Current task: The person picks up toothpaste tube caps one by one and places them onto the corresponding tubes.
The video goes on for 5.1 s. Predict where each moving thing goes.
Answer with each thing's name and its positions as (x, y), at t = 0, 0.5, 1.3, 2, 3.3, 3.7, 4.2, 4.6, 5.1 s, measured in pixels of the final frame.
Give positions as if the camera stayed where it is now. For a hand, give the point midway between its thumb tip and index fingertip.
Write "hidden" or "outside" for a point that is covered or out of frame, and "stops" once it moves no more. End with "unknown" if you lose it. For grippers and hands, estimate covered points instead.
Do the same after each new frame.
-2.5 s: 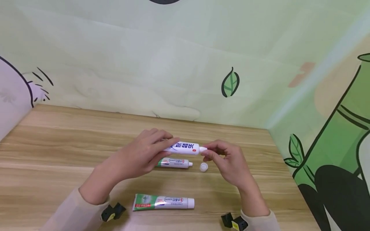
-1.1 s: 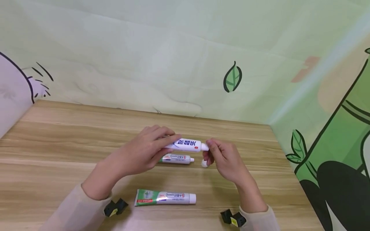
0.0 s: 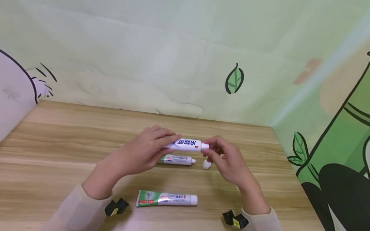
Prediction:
white and blue toothpaste tube: (176, 144) (177, 145) (175, 148) (173, 157) (170, 171) (169, 174) stops
small white toothpaste cap: (205, 146) (206, 148) (204, 151) (201, 160) (196, 173) (195, 176) stops
left hand: (176, 142) (177, 143) (176, 147) (175, 155) (171, 167) (170, 171) stops
right hand: (200, 146) (201, 148) (199, 151) (197, 160) (193, 171) (193, 174) stops

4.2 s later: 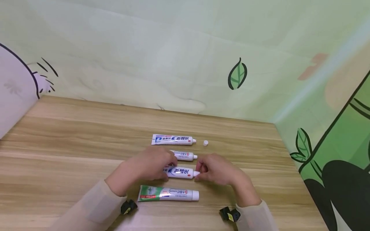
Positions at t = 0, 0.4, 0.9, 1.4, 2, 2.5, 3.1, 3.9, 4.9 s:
left hand: (172, 168) (171, 168) (171, 167) (172, 165) (172, 151) (170, 150) (168, 151) stops
right hand: (194, 172) (193, 172) (193, 172) (194, 170) (196, 158) (200, 154) stops

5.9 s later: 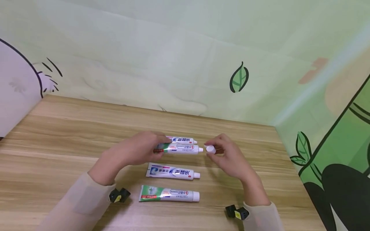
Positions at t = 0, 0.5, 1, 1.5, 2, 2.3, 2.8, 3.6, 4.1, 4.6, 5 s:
green and white toothpaste tube: (176, 148) (177, 144) (179, 142) stops
wide white toothpaste cap: (210, 150) (210, 145) (209, 145) (207, 146) (207, 146) (207, 146) (207, 145) stops
left hand: (167, 146) (168, 142) (170, 139) stops

